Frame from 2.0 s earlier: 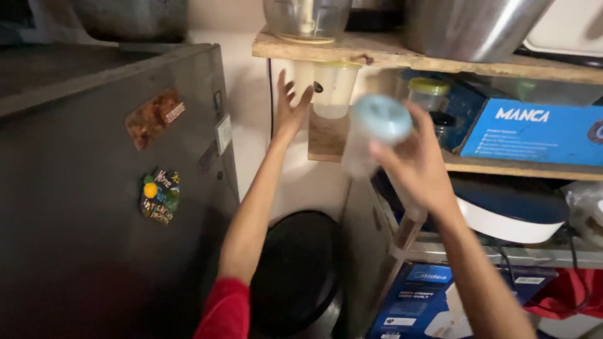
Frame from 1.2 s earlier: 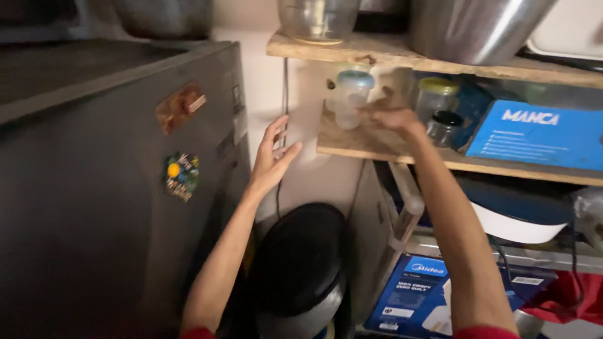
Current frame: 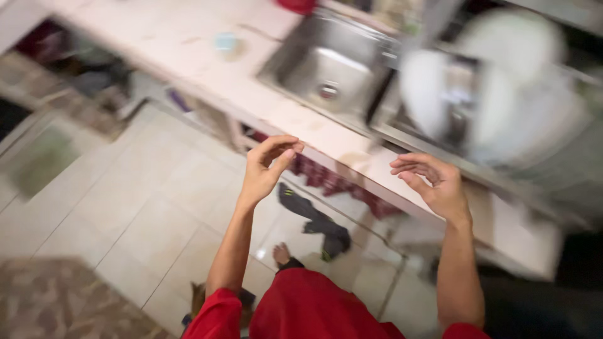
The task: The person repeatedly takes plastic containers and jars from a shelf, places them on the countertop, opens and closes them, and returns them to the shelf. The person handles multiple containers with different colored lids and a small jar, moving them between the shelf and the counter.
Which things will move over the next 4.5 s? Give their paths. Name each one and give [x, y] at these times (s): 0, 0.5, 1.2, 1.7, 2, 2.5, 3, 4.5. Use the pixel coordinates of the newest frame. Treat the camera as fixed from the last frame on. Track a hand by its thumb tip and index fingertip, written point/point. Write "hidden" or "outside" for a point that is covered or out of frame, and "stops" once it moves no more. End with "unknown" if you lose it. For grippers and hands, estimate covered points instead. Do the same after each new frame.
short clear container with pale blue lid: [226, 44] [226, 44] [249, 24] [224, 8] [226, 78] [255, 221] [417, 335] outside
left hand: [290, 153]/[294, 141] [201, 102]/[203, 95] [210, 7]/[214, 3] [213, 17]/outside [212, 72]/[240, 62] [239, 197]/[273, 204] [401, 311]/[449, 332] outside
right hand: [401, 177]/[400, 158] [268, 70]/[266, 62] [250, 43]/[263, 26] [237, 27]/[254, 24] [223, 92]/[253, 97] [242, 227]/[265, 245] [397, 332]/outside unknown

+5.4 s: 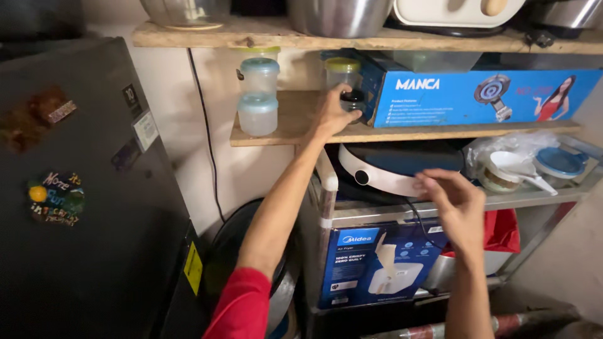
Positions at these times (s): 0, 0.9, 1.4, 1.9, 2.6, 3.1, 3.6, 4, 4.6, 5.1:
small glass jar: [352, 107] [236, 223] outside hidden hidden hidden hidden hidden hidden hidden
black jar lid: [352, 96] [229, 204] outside hidden hidden hidden hidden hidden hidden hidden
clear plastic container for the yellow lid: [342, 79] [328, 120] outside hidden hidden hidden hidden hidden hidden hidden
yellow plastic lid: [342, 64] [332, 98] outside hidden hidden hidden hidden hidden hidden hidden
left hand: [360, 113]/[350, 91] [249, 234]/[230, 192] outside unknown
right hand: [427, 178]/[425, 170] [322, 113]/[349, 74] outside unknown

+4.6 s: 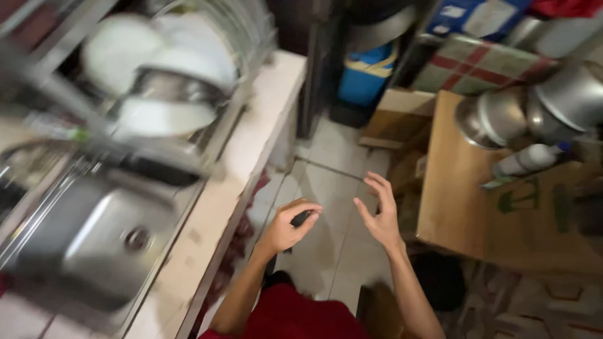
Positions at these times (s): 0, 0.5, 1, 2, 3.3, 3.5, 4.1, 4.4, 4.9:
tall clear container for the blue lid: hidden hidden hidden hidden outside outside [302, 158] [262, 218] [133, 330]
blue plastic lid: hidden hidden hidden hidden outside outside [279, 151] [240, 216] [112, 329]
left hand: [317, 215]/[319, 209] [424, 74]/[428, 70] outside outside outside outside [337, 174]/[324, 175] [312, 238]/[298, 245] outside
right hand: [355, 200]/[365, 180] [489, 76]/[503, 59] outside outside outside outside [311, 133]/[283, 146] [276, 203]/[256, 215] [142, 330]/[97, 329]

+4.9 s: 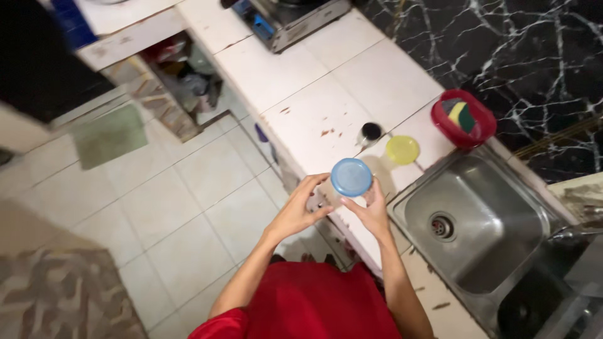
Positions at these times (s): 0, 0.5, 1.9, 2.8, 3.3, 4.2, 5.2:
clear plastic container for the yellow lid: [397, 156] [397, 156] [408, 171] [398, 184] [390, 168] stops
yellow plastic lid: [402, 150] [402, 150] [414, 167] [427, 162] [411, 148] stops
tall clear container for the blue lid: [343, 187] [336, 133] [347, 122] [347, 122] [347, 122] [319, 86] [330, 66]
blue plastic lid: [351, 177] [341, 127] [349, 117] [349, 117] [349, 117] [324, 95] [403, 125]
left hand: [333, 210]/[329, 174] [329, 135]/[335, 99] [413, 172]/[434, 158] [421, 173]/[440, 150] [357, 99]/[364, 82] [326, 113]/[332, 90] [316, 132]/[314, 126]
right hand: [342, 199]/[358, 172] [331, 138]/[353, 124] [388, 187]/[407, 163] [374, 193]/[408, 184] [419, 184]/[449, 161] [315, 87]/[320, 69] [394, 132]/[409, 125]

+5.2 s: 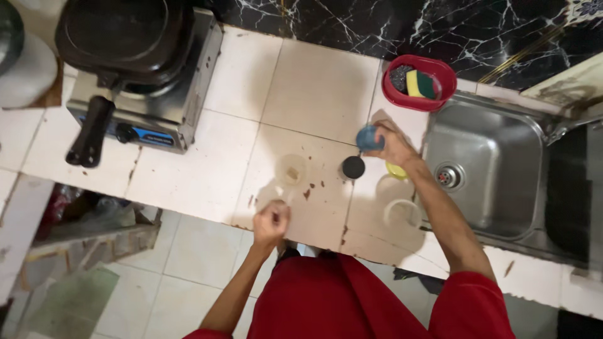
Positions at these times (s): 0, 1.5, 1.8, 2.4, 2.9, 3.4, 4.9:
small glass jar: [351, 171] [329, 192] [321, 198] [340, 202] [340, 202] [321, 210] [375, 198]
black jar lid: [353, 168] [325, 123] [308, 127] [312, 127] stops
clear plastic container for the yellow lid: [400, 216] [400, 216] [400, 216] [400, 216] [396, 221] [367, 189] [318, 191]
tall clear container for the blue lid: [291, 170] [291, 170] [291, 170] [291, 170] [291, 170] [291, 170] [272, 167]
left hand: [293, 206]/[285, 198] [331, 142]/[338, 114] [308, 140]/[318, 114] [346, 154]/[356, 130] [364, 245]/[366, 225] [324, 212]/[327, 184] [266, 188]/[276, 176]
right hand: [367, 153]/[378, 138] [313, 203]/[327, 177] [305, 212]/[329, 184] [370, 250]/[375, 241] [372, 237]/[400, 209] [349, 200]/[371, 172] [362, 204]/[381, 182]

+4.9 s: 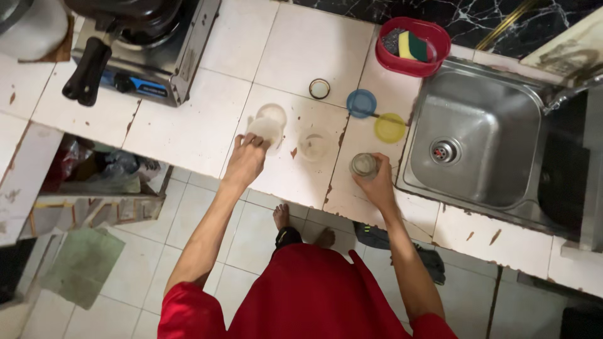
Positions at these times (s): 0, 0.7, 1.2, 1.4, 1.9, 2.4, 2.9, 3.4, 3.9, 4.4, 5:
small glass jar: [364, 167] [358, 178] stops
clear plastic container for the yellow lid: [315, 146] [315, 146] [315, 146] [315, 146] [315, 146] [315, 146] [315, 146] [315, 146] [315, 146] [315, 146] [334, 171]
yellow plastic lid: [390, 127] [390, 127] [390, 127] [390, 127] [390, 127] [390, 127] [390, 127] [390, 127] [369, 138] [387, 126] [328, 159]
tall clear container for the blue lid: [264, 135] [266, 143] [266, 143] [266, 143] [246, 159] [240, 201] [239, 193] [233, 173] [287, 152] stops
blue plastic lid: [361, 104] [368, 109] [321, 201] [289, 197] [253, 183] [221, 178] [215, 177] [229, 169] [286, 147] stops
left hand: [257, 153]/[267, 143] [300, 204]/[302, 191] [318, 203]/[316, 190] [290, 196]/[288, 187] [243, 184]/[215, 143] [222, 193]/[257, 190] [242, 209]/[251, 174] [250, 152]/[253, 117] [362, 146]/[386, 129] [387, 145]/[392, 110] [335, 180]/[326, 134]
right hand: [352, 175]/[373, 153] [367, 126]/[368, 121] [346, 197]/[341, 185] [295, 216]/[305, 181] [259, 194]/[262, 168] [236, 194]/[227, 169] [223, 191]/[217, 172] [222, 181]/[230, 151] [347, 221]/[353, 211] [335, 210]/[354, 179] [319, 180]/[348, 154]

